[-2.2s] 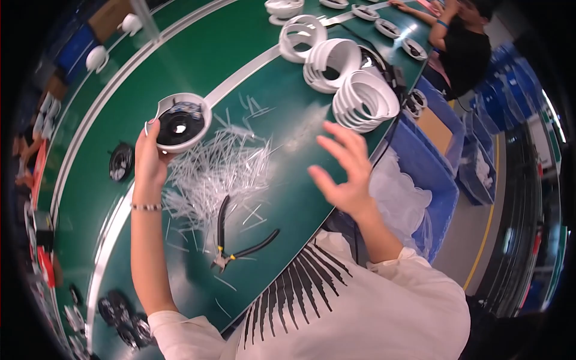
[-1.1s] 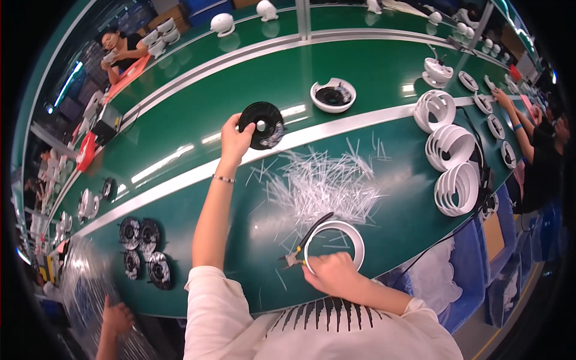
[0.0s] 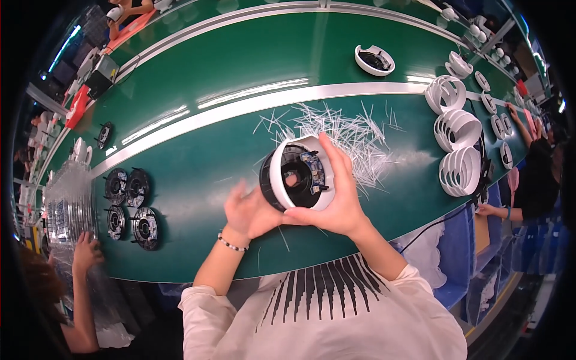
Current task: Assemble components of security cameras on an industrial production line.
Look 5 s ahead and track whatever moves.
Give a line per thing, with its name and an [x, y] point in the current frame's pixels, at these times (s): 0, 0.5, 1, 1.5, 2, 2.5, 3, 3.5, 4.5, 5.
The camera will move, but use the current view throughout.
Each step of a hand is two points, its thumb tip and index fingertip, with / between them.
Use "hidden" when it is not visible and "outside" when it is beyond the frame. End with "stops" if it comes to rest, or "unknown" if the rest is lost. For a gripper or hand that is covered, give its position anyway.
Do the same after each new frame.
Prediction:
black disc with circuit board: [292, 178] [278, 191] [269, 191] [286, 191] [256, 86] [285, 61] stops
white plastic ring: [302, 175] [280, 193] [275, 191] [300, 187] [261, 83] [285, 60] stops
black disc with circuit board: [146, 228] [146, 228] [146, 228] [146, 228] [146, 228] [146, 228] [146, 228] [146, 219] [272, 178] [321, 187]
white plastic ring: hidden hidden hidden hidden [477, 172] [476, 172] [476, 170] [379, 213] [382, 178] [346, 185]
left hand: [238, 175]/[293, 162] [247, 172]/[282, 162] [256, 188]/[282, 161] [275, 167]/[308, 152] [234, 78]/[251, 76] [197, 78]/[201, 75] [107, 237]/[101, 229] [149, 230]/[126, 216] [249, 179]/[237, 164] [302, 186]/[302, 153]
right hand: [291, 211]/[326, 136] [279, 232]/[288, 159] [270, 223]/[300, 155] [293, 221]/[321, 157] [411, 210]/[444, 184] [450, 187]/[470, 177] [475, 176]/[476, 175] [374, 231]/[379, 231] [357, 232]/[384, 145] [326, 235]/[360, 148]

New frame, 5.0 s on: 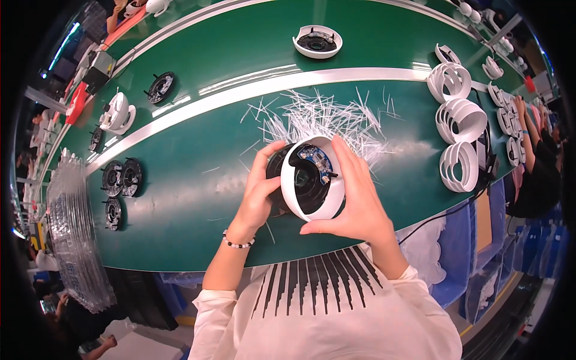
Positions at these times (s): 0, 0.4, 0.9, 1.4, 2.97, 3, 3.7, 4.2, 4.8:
black disc with circuit board: [300, 178] [298, 184] [286, 183] [283, 184] [299, 34] stops
white plastic ring: [313, 179] [306, 178] [287, 184] [284, 184] [299, 34] stops
black disc with circuit board: [161, 88] [161, 88] [161, 88] [161, 88] [224, 63] [223, 65] [178, 182] [159, 184] [159, 184]
black and yellow cutting pliers: [301, 203] [301, 203] [301, 203] [301, 203] [301, 203] [301, 203] [308, 211] [311, 184] [387, 197]
left hand: [282, 176]/[284, 143] [259, 160]/[298, 152] [235, 158]/[289, 148] [241, 178]/[284, 150] [213, 62]/[203, 56] [214, 62]/[203, 54] [170, 180]/[161, 170] [193, 227]/[176, 215] [244, 233]/[218, 205]
right hand: [306, 228]/[343, 138] [297, 225]/[336, 135] [287, 226]/[311, 144] [272, 224]/[315, 143] [335, 234]/[320, 183] [337, 236]/[326, 184] [349, 231]/[315, 186] [356, 198]/[333, 166] [393, 246]/[371, 183]

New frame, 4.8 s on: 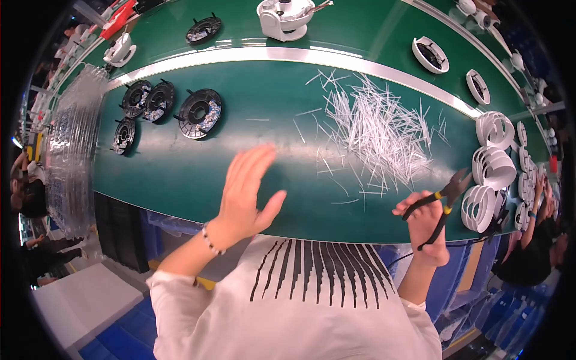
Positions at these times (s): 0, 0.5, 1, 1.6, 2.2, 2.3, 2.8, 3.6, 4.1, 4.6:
black and yellow cutting pliers: [441, 203] [425, 187] [376, 32] [371, 28] [407, 37] [433, 45] [324, 217] [279, 230] [279, 208] [241, 191]
white camera body with wires: [285, 18] [285, 18] [318, 24] [337, 25] [362, 22] stops
black disc with circuit board: [203, 31] [203, 31] [203, 31] [203, 31] [203, 31] [203, 31] [264, 18] [143, 132] [104, 159] [92, 119]
left hand: [286, 195]/[273, 156] [347, 114]/[343, 66] [338, 11]/[329, 3] [351, 13]/[343, 11] [383, 2]/[376, 1] [391, 27]/[384, 26] [264, 23]/[257, 19] [274, 82]/[270, 76] [253, 78]/[248, 76] [246, 76]/[241, 70]
right hand: [428, 248]/[424, 187] [428, 243]/[415, 173] [385, 59]/[391, 33] [381, 48]/[387, 30] [413, 61]/[421, 47] [435, 73]/[446, 53] [338, 240]/[337, 205] [319, 233]/[300, 204] [313, 214]/[297, 184] [294, 223]/[285, 187]

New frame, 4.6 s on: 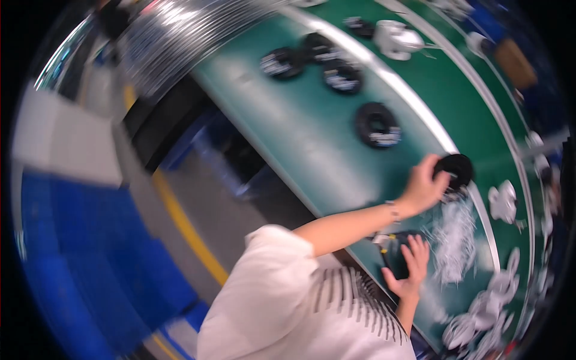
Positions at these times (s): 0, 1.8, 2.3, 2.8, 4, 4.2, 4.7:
black disc with circuit board: [453, 175] [415, 168] [435, 167] [419, 163] [413, 207] [415, 206] [421, 208]
white plastic ring: hidden [443, 317] [461, 275] [371, 221] [400, 201] [404, 199] [416, 207]
left hand: [444, 172]/[442, 162] [421, 163]/[420, 152] [428, 164]/[431, 155] [431, 175]/[437, 162] [442, 191]/[454, 213] [438, 190]/[455, 208] [448, 223]/[459, 207]
right hand: [386, 267]/[404, 246] [449, 312]/[450, 316] [439, 284]/[441, 286] [378, 254]/[417, 220] [418, 239]/[477, 237] [422, 234]/[476, 232] [425, 232]/[474, 235]

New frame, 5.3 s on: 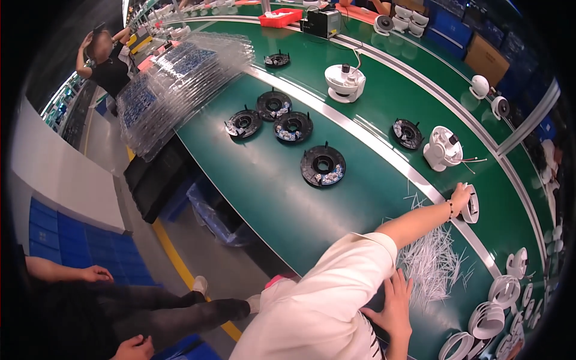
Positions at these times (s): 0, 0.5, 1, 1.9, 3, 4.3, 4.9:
black and yellow cutting pliers: hidden hidden hidden [489, 257] [479, 279] [464, 284] [465, 284]
white camera body with wires: [443, 148] [443, 148] [463, 166] [505, 243] [523, 236] [542, 246] [542, 246]
black disc with circuit board: [407, 134] [407, 134] [407, 134] [407, 134] [407, 134] [398, 173] [384, 169]
white camera body with wires: [345, 82] [345, 82] [345, 82] [345, 82] [345, 82] [345, 82] [406, 134]
left hand: [468, 186]/[464, 184] [467, 155]/[467, 148] [457, 146]/[451, 156] [459, 212]/[476, 192] [476, 203]/[483, 195] [383, 186]/[399, 144] [431, 148]/[427, 156]
right hand: [362, 311]/[386, 274] [365, 309]/[373, 262] [361, 290]/[359, 259] [471, 278]/[495, 268] [462, 280]/[475, 281] [450, 288]/[467, 284] [451, 287]/[467, 284]

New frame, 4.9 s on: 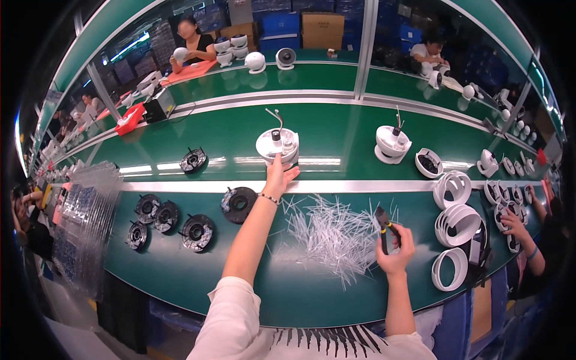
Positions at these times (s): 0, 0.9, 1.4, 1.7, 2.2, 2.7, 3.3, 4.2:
black and yellow cutting pliers: [387, 229] [361, 225] [334, 215] [340, 218] [350, 224] [358, 219] [356, 292] [400, 270]
white camera body with wires: [277, 148] [300, 167] [295, 186] [294, 189] [307, 192] [318, 201] [348, 145] [383, 150]
left hand: [277, 152]/[284, 159] [286, 192]/[278, 160] [275, 211]/[272, 173] [274, 213]/[277, 173] [279, 212]/[287, 168] [284, 215]/[296, 172] [325, 152]/[327, 146] [246, 129]/[239, 119]
right hand: [381, 240]/[394, 226] [361, 247]/[352, 229] [348, 227]/[329, 227] [351, 230]/[335, 230] [364, 235]/[346, 234] [367, 232]/[354, 231] [352, 309]/[368, 288] [414, 275]/[430, 267]

